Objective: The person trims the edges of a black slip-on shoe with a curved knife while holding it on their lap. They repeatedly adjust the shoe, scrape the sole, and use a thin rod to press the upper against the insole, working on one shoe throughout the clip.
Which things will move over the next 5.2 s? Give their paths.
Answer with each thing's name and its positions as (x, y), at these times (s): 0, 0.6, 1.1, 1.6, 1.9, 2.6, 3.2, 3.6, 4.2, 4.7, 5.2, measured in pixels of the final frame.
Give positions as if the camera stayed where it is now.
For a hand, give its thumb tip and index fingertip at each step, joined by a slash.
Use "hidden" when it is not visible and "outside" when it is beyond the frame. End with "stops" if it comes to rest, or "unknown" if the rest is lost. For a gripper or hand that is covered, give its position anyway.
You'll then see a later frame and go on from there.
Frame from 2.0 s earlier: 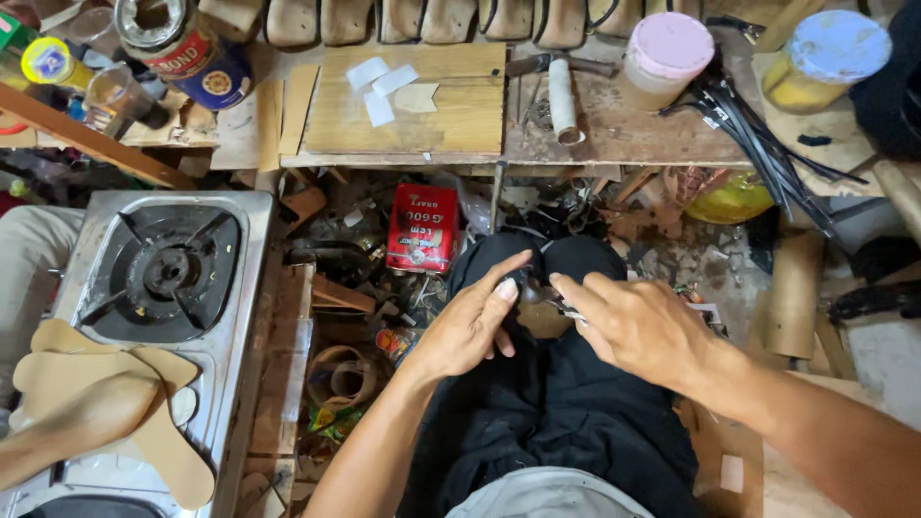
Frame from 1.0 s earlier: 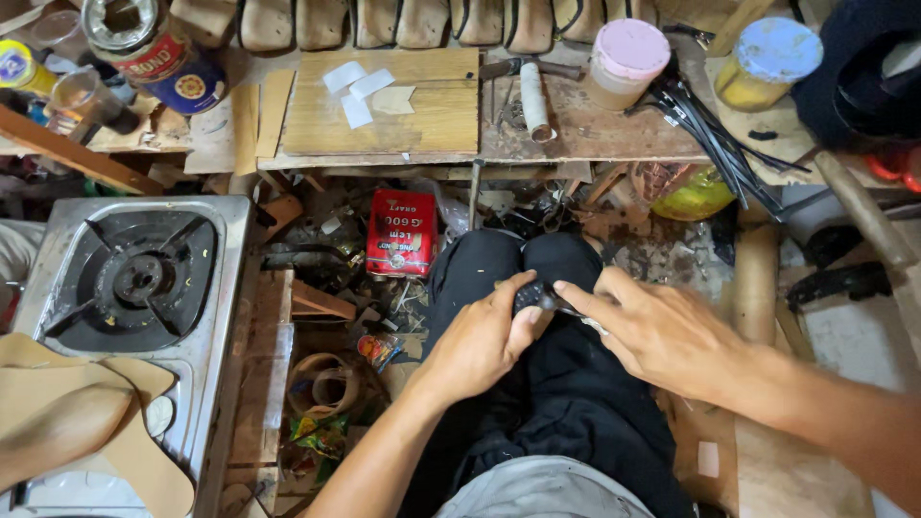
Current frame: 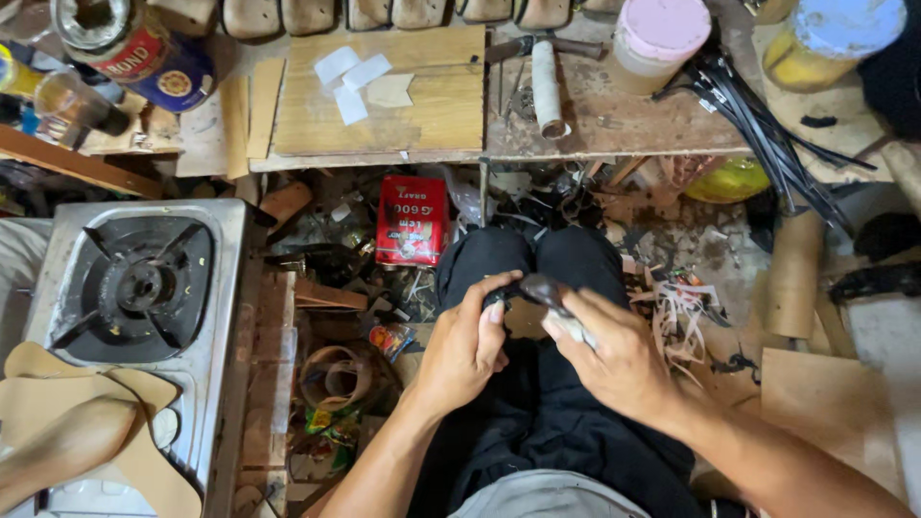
black slip-on shoe on a wooden last: (521, 314) (524, 319) (544, 320) (536, 307) (534, 310) (545, 314) (540, 313) (531, 318) (526, 315) (542, 329) (549, 318)
metal pincers with white-wrapped handles: (564, 317) (562, 276) (590, 332) (572, 323) (556, 328) (592, 316) (567, 327) (565, 335) (558, 336) (580, 346) (559, 342)
left hand: (497, 306)/(513, 279) (510, 323)/(520, 281) (549, 332)/(543, 276) (533, 307)/(536, 256) (524, 296)/(533, 270) (549, 322)/(541, 272) (536, 306)/(540, 270) (523, 316)/(528, 272) (512, 309)/(519, 275) (527, 329)/(534, 287) (528, 317)/(532, 280)
right hand: (547, 332)/(542, 285) (545, 306)/(540, 272) (629, 364)/(575, 303) (582, 333)/(562, 282) (563, 345)/(558, 294) (618, 341)/(569, 285) (569, 334)/(565, 288) (572, 343)/(559, 294) (561, 356)/(553, 304) (581, 363)/(561, 317) (567, 363)/(558, 311)

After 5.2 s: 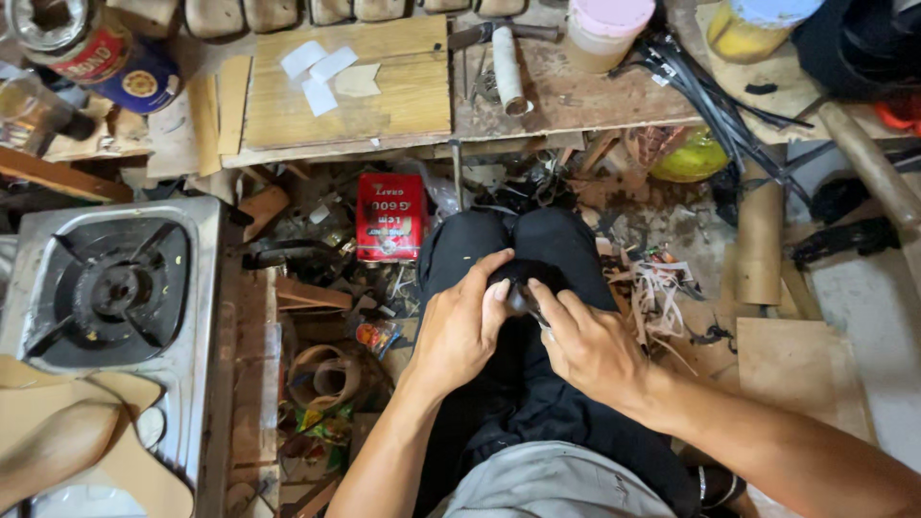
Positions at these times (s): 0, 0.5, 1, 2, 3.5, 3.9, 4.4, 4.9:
black slip-on shoe on a wooden last: (524, 288) (528, 292) (524, 288) (513, 291) (501, 289) (515, 294) (497, 354) (490, 341)
metal pincers with white-wrapped handles: (535, 312) (564, 343) (553, 330) (535, 330) (533, 331) (546, 349) (592, 146) (548, 62)
left hand: (503, 289)/(505, 254) (510, 318)/(508, 275) (505, 306)/(510, 266) (488, 311)/(491, 271) (458, 292)/(458, 259) (493, 312)/(488, 272) (482, 313)/(493, 297) (485, 300)/(492, 281)
right hand: (545, 332)/(532, 282) (568, 348)/(553, 356) (550, 350)/(545, 335) (532, 348)/(539, 355) (527, 347)/(531, 359) (548, 365)/(555, 373) (581, 165)/(592, 170) (567, 77)/(548, 30)

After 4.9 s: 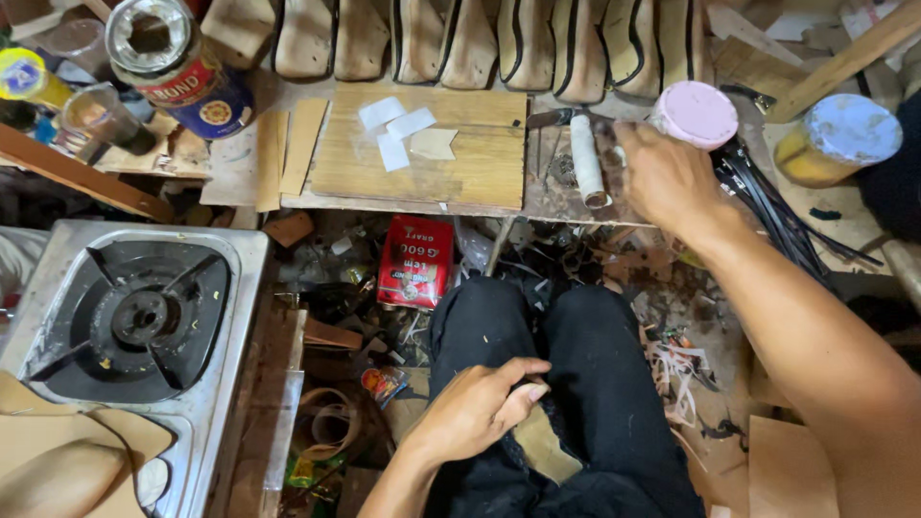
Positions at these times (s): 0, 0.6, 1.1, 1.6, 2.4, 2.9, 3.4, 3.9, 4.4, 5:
black slip-on shoe on a wooden last: (540, 435) (553, 419) (557, 400) (559, 409) (558, 409) (560, 414) (561, 410) stops
metal pincers with white-wrapped handles: (622, 155) (623, 166) (624, 176) stops
hammer with a white-wrapped handle: (584, 151) (583, 155) (682, 307) (693, 424) (639, 381) (690, 490) (630, 377) (810, 467) (633, 368) (777, 474)
left hand: (540, 390)/(544, 368) (544, 350)/(540, 337) (583, 312)/(587, 320) (588, 320)/(592, 330) (586, 313)/(595, 326) (588, 323)/(594, 331) (567, 298)/(593, 322) (547, 291)/(594, 326) (549, 290)/(597, 322) (542, 287)/(601, 323)
right hand: (634, 170)/(621, 124) (557, 149)/(584, 122) (671, 322)/(670, 285) (669, 431)/(659, 427) (646, 416)/(649, 392) (646, 480)/(640, 466) (626, 414)/(639, 385) (699, 420)/(686, 397) (636, 394)/(641, 364) (683, 446)/(676, 391)

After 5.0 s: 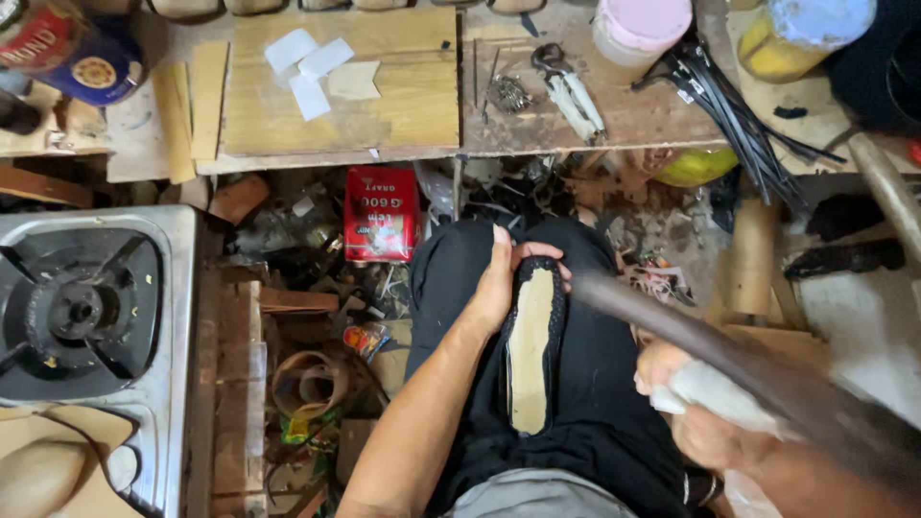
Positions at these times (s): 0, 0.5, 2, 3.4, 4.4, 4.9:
black slip-on shoe on a wooden last: (532, 345) (526, 347) (533, 381) (486, 358) (537, 341) (530, 375)
hammer with a white-wrapped handle: (719, 391) (576, 305) (718, 343) (427, 97) (445, 112) (445, 112)
left hand: (497, 225)/(563, 256) (499, 224)/(558, 246) (550, 337)/(559, 318) (458, 283)/(488, 269) (479, 217)/(527, 233) (469, 253)/(508, 263)
right hand: (632, 373)/(625, 319) (588, 334)/(589, 296) (707, 372)/(670, 339) (469, 173)/(468, 126) (541, 424)/(574, 357) (561, 469)/(582, 445)

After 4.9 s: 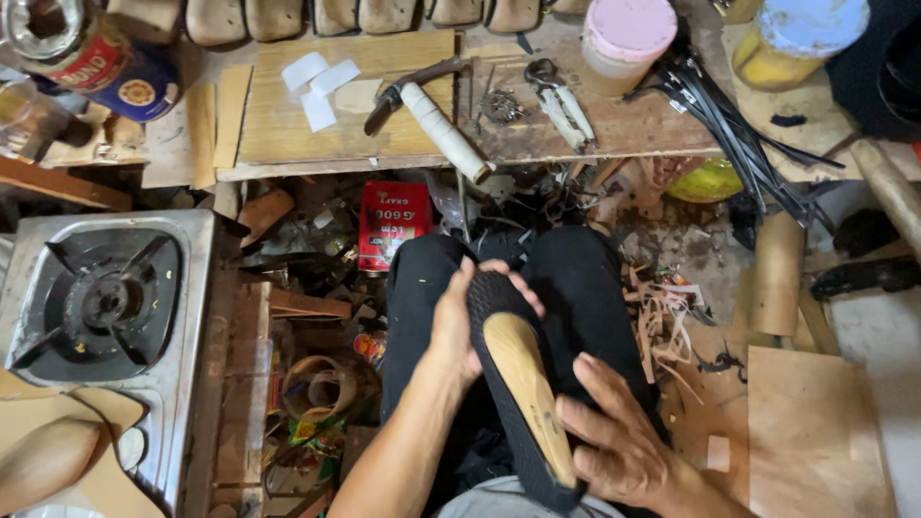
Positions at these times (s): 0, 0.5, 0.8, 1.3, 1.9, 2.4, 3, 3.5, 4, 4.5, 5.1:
black slip-on shoe on a wooden last: (521, 381) (541, 389) (550, 379) (548, 385) (551, 387) (552, 390) (556, 394) (550, 392) (539, 390) (515, 383) (487, 290)
metal pincers with white-wrapped handles: (558, 104) (558, 104) (558, 104) (558, 104) (558, 104) (558, 104) (558, 104) (558, 104) (558, 104) (557, 103) (644, 83)
left hand: (469, 262)/(507, 272) (538, 443)/(538, 325) (558, 414)/(553, 314) (575, 363)/(549, 277) (580, 356)/(546, 278) (582, 366)/(555, 284) (571, 369)/(563, 302) (561, 356)/(552, 296) (541, 367)/(536, 295) (500, 339)/(492, 292) (454, 303)/(423, 281)
right hand: (549, 479)/(560, 448) (533, 420)/(552, 323) (552, 398)/(570, 341) (582, 338)/(584, 320) (593, 327)/(589, 303) (590, 313)/(590, 290) (579, 357)/(575, 318) (572, 340)/(567, 314) (553, 339)/(546, 309) (557, 149)/(572, 113) (694, 110)/(717, 64)

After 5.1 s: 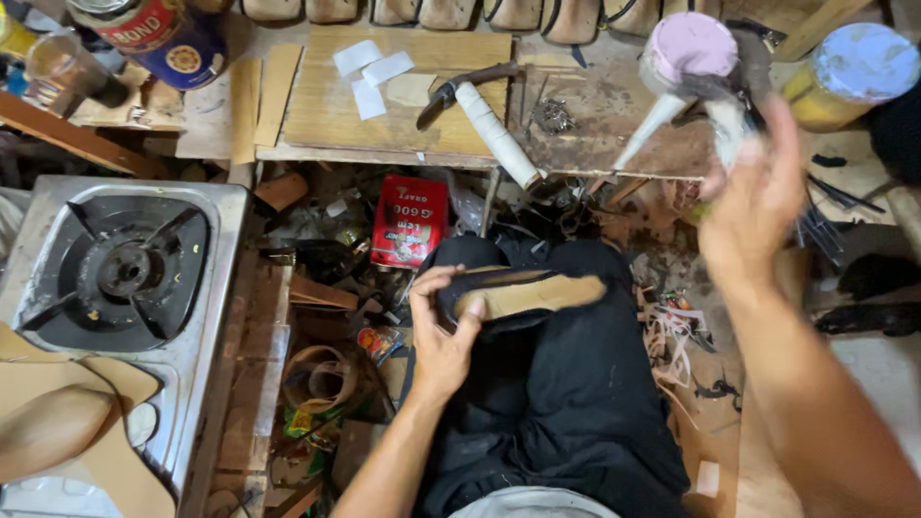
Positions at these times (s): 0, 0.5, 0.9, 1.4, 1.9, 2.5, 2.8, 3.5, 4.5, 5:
black slip-on shoe on a wooden last: (518, 296) (540, 300) (535, 300) (541, 303) (558, 295) (556, 290) (564, 289) (559, 293) (537, 290) (542, 289)
metal pincers with white-wrapped handles: (702, 109) (541, 360) (545, 354) (541, 358) (559, 355) (587, 327) (569, 321) (624, 318) (586, 304) (559, 321)
left hand: (484, 306)/(454, 281) (490, 344)/(501, 312) (487, 348)/(501, 315) (491, 350)/(506, 309) (525, 319)/(534, 279) (524, 310)/(536, 268) (525, 306)/(540, 265) (529, 309)/(540, 267) (479, 312)/(483, 277) (477, 309)/(490, 275)
right hand: (750, 142)/(775, 99) (540, 384)/(530, 362) (543, 368)/(546, 339) (546, 369)/(547, 346) (550, 362)/(538, 355) (583, 343)/(580, 314) (565, 332)/(575, 334) (606, 321)/(600, 315) (579, 308)/(585, 314) (548, 327)/(555, 332)

